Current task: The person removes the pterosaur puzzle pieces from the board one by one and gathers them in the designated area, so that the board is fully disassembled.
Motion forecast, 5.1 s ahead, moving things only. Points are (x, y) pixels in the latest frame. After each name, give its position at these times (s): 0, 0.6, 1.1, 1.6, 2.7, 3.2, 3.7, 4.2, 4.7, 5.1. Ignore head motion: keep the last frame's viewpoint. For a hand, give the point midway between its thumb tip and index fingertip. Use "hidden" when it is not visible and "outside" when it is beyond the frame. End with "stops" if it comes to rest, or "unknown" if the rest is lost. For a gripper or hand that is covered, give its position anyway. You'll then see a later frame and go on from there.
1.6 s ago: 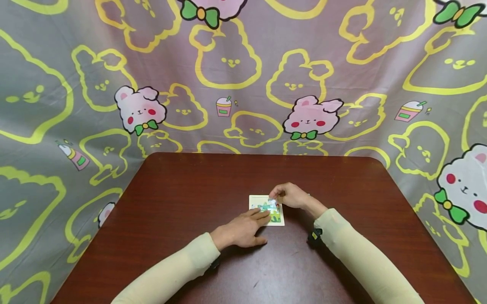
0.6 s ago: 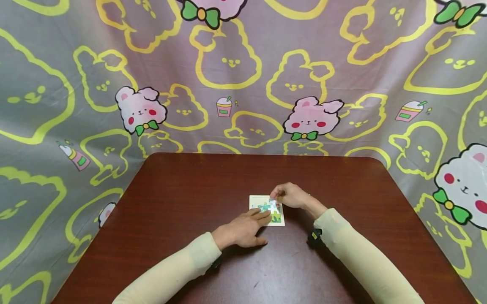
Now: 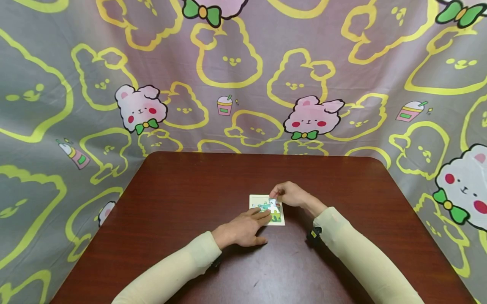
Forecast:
white corner puzzle piece with rainbow edge: (274, 203) (275, 202) (276, 201) (279, 198) (291, 196) (299, 194) (307, 192) (317, 192) (322, 195) (322, 196)
right hand: (275, 200) (275, 201) (276, 200) (278, 195) (291, 191) (299, 190) (307, 188) (317, 189) (323, 190) (322, 190)

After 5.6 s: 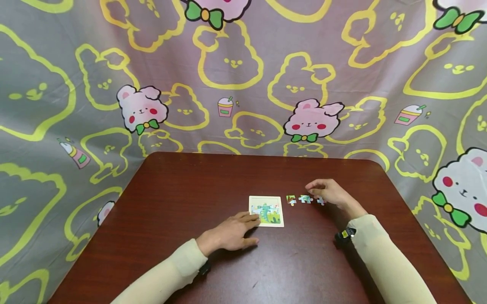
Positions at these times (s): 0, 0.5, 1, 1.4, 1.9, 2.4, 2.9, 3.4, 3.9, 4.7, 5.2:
right hand: (309, 191) (293, 191) (281, 194) (271, 197) (262, 202) (260, 205) stops

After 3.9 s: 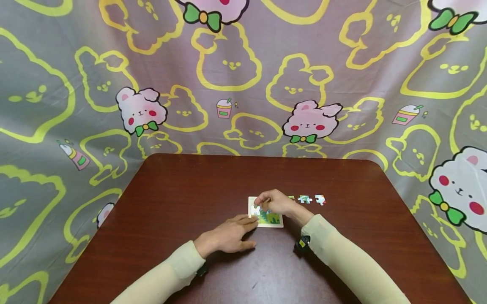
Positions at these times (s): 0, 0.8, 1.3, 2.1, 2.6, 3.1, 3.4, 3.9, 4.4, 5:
pale blue edge puzzle piece: (255, 210) (255, 210) (254, 210) (255, 209) (288, 244) (275, 243) stops
right hand: (259, 208) (258, 207) (256, 207) (256, 208) (260, 203) (261, 204) (265, 208) (270, 217) (273, 229) (275, 239)

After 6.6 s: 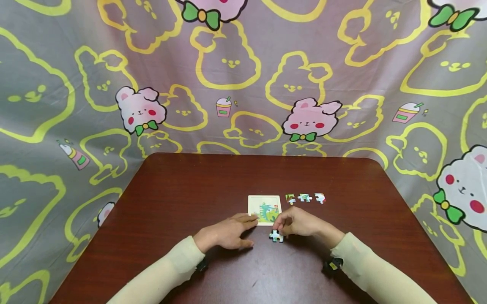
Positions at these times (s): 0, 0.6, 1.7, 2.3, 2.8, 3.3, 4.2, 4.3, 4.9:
pale blue edge puzzle piece: (276, 236) (291, 215) stops
right hand: (277, 233) (293, 212) (287, 206) (271, 205) (266, 206) stops

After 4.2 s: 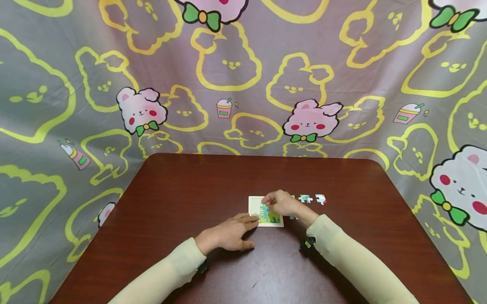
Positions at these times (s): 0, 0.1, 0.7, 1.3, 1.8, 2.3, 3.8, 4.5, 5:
teal pterosaur puzzle piece: (265, 210) (265, 210) (265, 210) (265, 210) (264, 209) (265, 208) (298, 207) (308, 211) (308, 216)
right hand: (266, 207) (267, 207) (265, 205) (264, 205) (264, 205) (265, 204) (299, 201) (308, 206) (306, 205)

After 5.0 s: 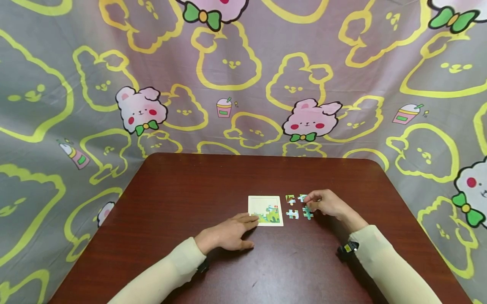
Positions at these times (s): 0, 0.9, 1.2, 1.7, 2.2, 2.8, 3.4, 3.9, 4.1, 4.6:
light blue and green puzzle piece: (273, 210) (273, 210) (273, 210) (273, 209) (272, 209) (273, 209) (274, 208) (279, 207) (282, 207) (291, 207)
right hand: (306, 204) (280, 204) (276, 206) (275, 207) (274, 207) (274, 208) (275, 204) (282, 204) (285, 204) (293, 204)

